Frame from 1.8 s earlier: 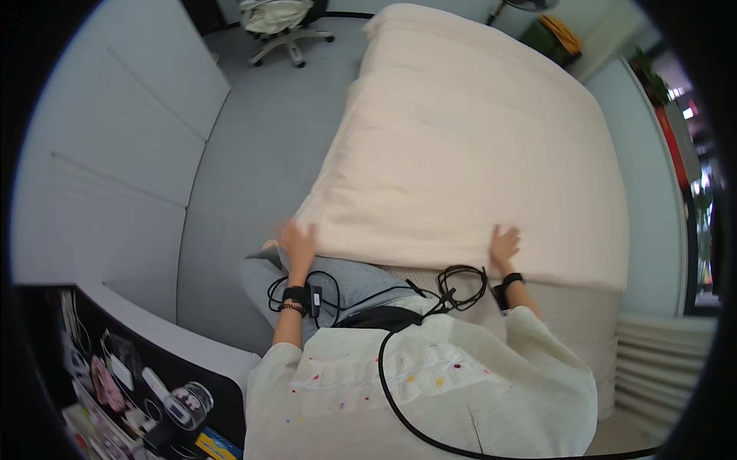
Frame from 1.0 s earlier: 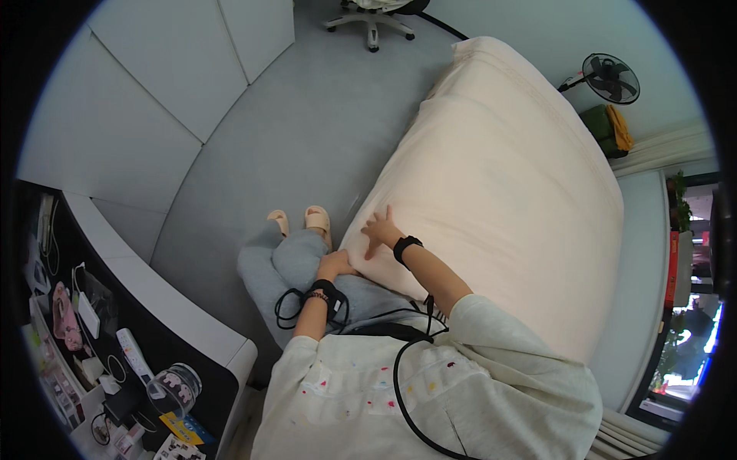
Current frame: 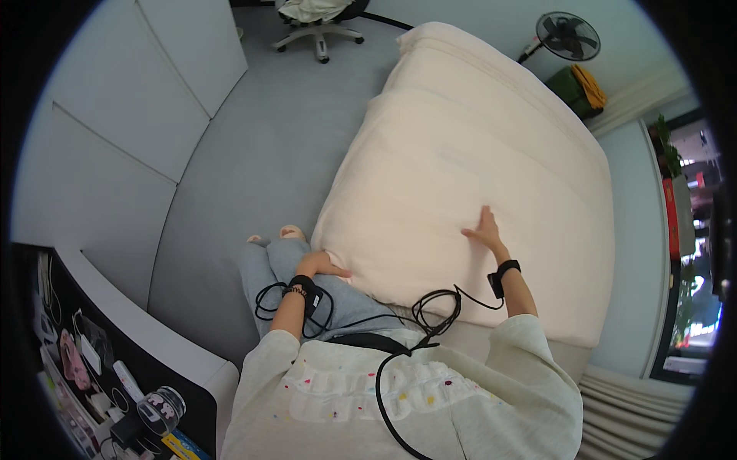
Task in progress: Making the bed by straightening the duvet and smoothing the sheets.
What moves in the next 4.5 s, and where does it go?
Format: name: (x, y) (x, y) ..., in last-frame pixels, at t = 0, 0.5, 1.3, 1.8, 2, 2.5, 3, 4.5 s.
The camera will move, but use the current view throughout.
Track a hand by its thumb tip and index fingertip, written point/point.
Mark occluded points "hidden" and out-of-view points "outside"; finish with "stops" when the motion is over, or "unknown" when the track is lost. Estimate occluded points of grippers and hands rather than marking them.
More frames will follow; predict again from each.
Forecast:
pale peach duvet: (472, 184) (450, 165) (482, 193) (492, 194) (479, 187) (466, 170) (467, 170) (477, 213)
left hand: (348, 274)/(327, 258) (355, 278)/(339, 262) (348, 254)/(325, 220) (349, 274)/(334, 245) (347, 274)/(331, 251) (356, 258)/(332, 231) (316, 227)/(307, 222) (323, 221)/(324, 232)
right hand: (463, 232)/(485, 205) (374, 194)/(378, 155) (467, 252)/(484, 215) (445, 268)/(467, 228) (409, 249)/(416, 198) (372, 238)/(355, 201) (327, 250)/(337, 236) (508, 323)/(520, 313)

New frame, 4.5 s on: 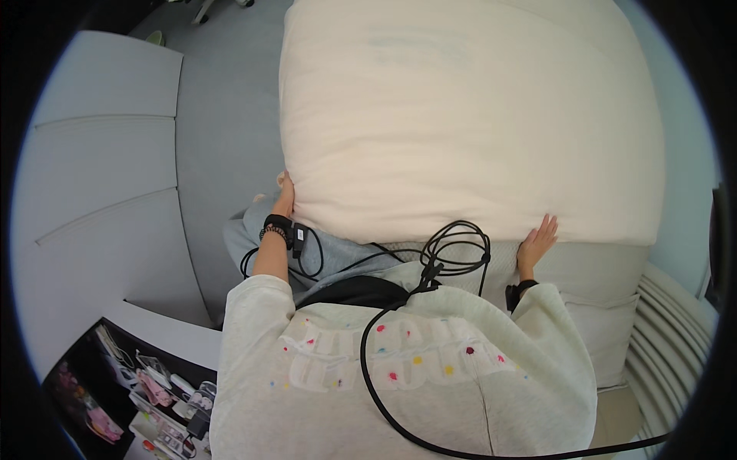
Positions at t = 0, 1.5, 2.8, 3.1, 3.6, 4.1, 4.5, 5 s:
pale peach duvet: (461, 98) (450, 69) (476, 85) (482, 82) (487, 77) (482, 91) (462, 72) (416, 60)
left hand: (289, 168)/(301, 174) (301, 90)/(296, 97) (287, 109)/(298, 117) (289, 137)/(298, 142) (333, 173)/(295, 142) (322, 214)/(302, 190) (325, 211)/(308, 187) (334, 214)/(328, 197)
right hand: (535, 228)/(548, 215) (540, 182)/(556, 179) (531, 170)/(550, 170) (522, 174)/(542, 173) (520, 158)/(541, 161) (387, 183)/(396, 152) (500, 156)/(516, 142) (363, 162)/(364, 117)

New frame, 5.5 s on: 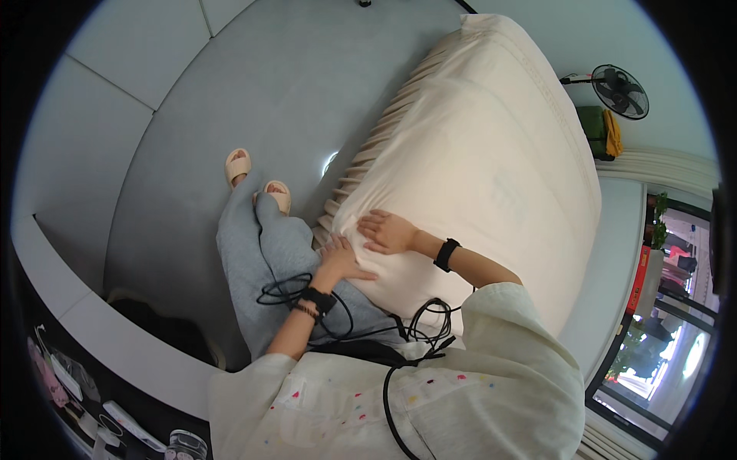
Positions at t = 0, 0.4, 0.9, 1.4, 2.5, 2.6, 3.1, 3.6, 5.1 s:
pale peach duvet: (495, 184) (489, 167) (466, 152) (485, 178) (458, 156) (457, 154) (462, 167) (459, 168) (502, 218)
left hand: (373, 278)/(340, 236) (381, 288)/(347, 251) (374, 302)/(350, 277) (374, 296)/(345, 275) (367, 305)/(345, 288) (367, 303)/(344, 290) (363, 302)/(347, 282) (365, 299)/(345, 280) (324, 264)/(318, 258)
right hand: (368, 244)/(364, 225) (393, 202)/(393, 193) (444, 107)/(444, 105) (378, 223)/(381, 207) (448, 126)/(440, 116) (453, 112)/(446, 104) (433, 108)/(439, 103) (373, 209)/(369, 199) (411, 344)/(410, 328)

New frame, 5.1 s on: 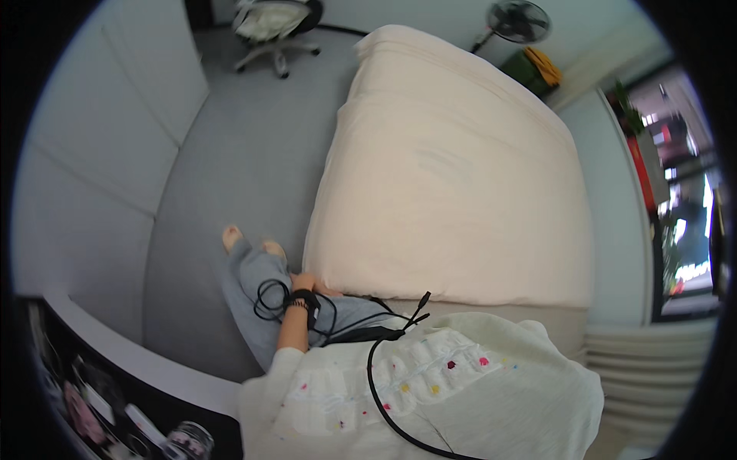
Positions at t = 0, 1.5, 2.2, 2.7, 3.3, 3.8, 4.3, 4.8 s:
pale peach duvet: (455, 178) (489, 201) (507, 200) (498, 199) (494, 200) (496, 198) (487, 189) (485, 185)
left hand: (315, 284)/(310, 283) (412, 269)/(402, 266) (400, 275)/(393, 276) (399, 275)/(393, 278) (401, 276)/(394, 279) stops
right hand: (425, 332)/(419, 318) (401, 275)/(398, 275) (512, 289)/(504, 276) (452, 249)/(439, 238) (530, 315)/(527, 305) (493, 251)/(507, 246) (502, 255)/(512, 246) (424, 224)/(435, 206)

